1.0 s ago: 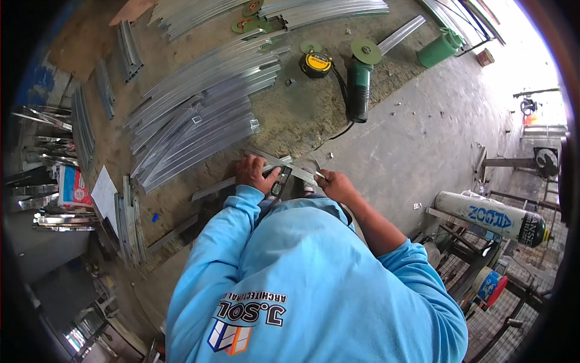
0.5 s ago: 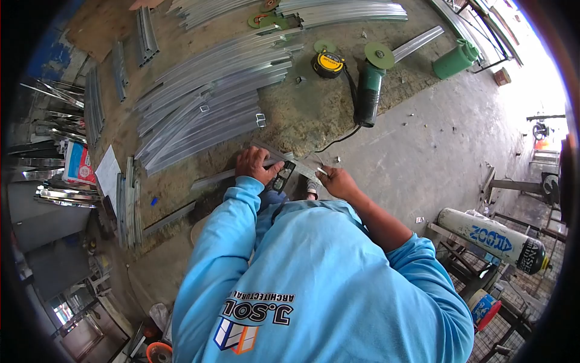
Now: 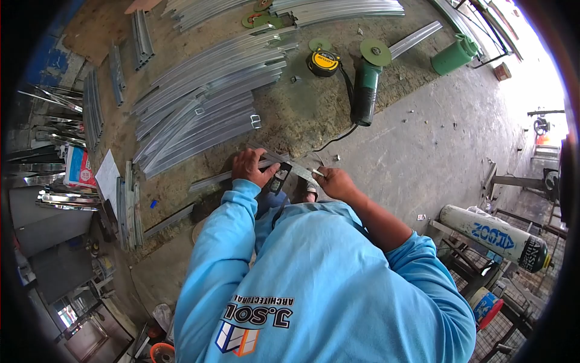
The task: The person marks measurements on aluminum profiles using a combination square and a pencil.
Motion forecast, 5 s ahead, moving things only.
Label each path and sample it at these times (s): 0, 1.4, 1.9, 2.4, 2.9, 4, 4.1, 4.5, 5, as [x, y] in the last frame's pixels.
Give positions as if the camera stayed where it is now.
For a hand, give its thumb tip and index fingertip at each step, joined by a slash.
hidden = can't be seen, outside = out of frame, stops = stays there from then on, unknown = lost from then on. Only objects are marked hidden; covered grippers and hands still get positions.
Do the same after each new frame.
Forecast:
combination square with black head: [287, 165] [284, 165] [328, 136] [298, 128] [300, 135] [302, 135] [303, 134] [326, 121] [310, 131]
white marking pen: [318, 173] [316, 159] [361, 167] [322, 154] [323, 162] [318, 132] [329, 154] [351, 153] [353, 175]
aluminum profile strip: [236, 173] [233, 173] [241, 170] [269, 157] [272, 157] [266, 159] [268, 156] [268, 158] [263, 159]
left hand: [278, 165]/[263, 153] [276, 167]/[264, 153] [263, 169]/[258, 157] [293, 154]/[287, 131] [288, 155]/[297, 138] [289, 154]/[296, 138] [289, 155]/[296, 139] [282, 159]/[282, 142] [307, 164]/[303, 136]
right hand: [314, 176]/[318, 175] [316, 170]/[321, 166] [350, 170]/[350, 176] [318, 156]/[321, 163] [318, 163]/[320, 169] [313, 137]/[319, 141] [322, 159]/[331, 165] [343, 156]/[341, 162] [344, 185]/[333, 168]

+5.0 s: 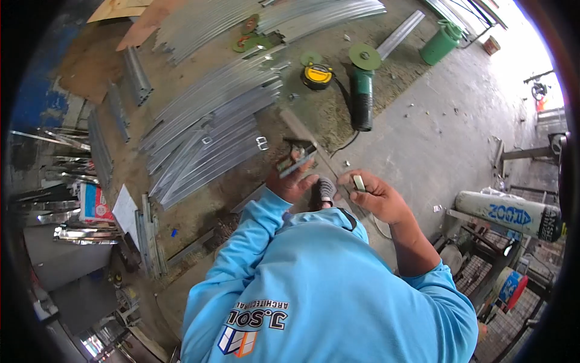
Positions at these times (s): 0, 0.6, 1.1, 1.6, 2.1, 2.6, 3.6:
combination square with black head: [314, 148] [329, 172] [315, 142] [303, 136] stops
white marking pen: [359, 183] [370, 175] [329, 168] [313, 161] [318, 170] [341, 154] [343, 159]
aluminum profile strip: [271, 181] [271, 181] [271, 181] [279, 171] stops
left hand: [316, 178]/[307, 153] [323, 187]/[320, 176] [290, 148]/[274, 136] [297, 166]/[298, 143] [294, 166]/[298, 149] [296, 166]/[299, 148] [291, 161]/[293, 151]
right hand: [352, 195]/[339, 180] [371, 153]/[352, 150] [319, 176]/[318, 169] [306, 166]/[306, 165] [309, 172]/[312, 175] [331, 148]/[328, 157] [333, 162]/[332, 160]

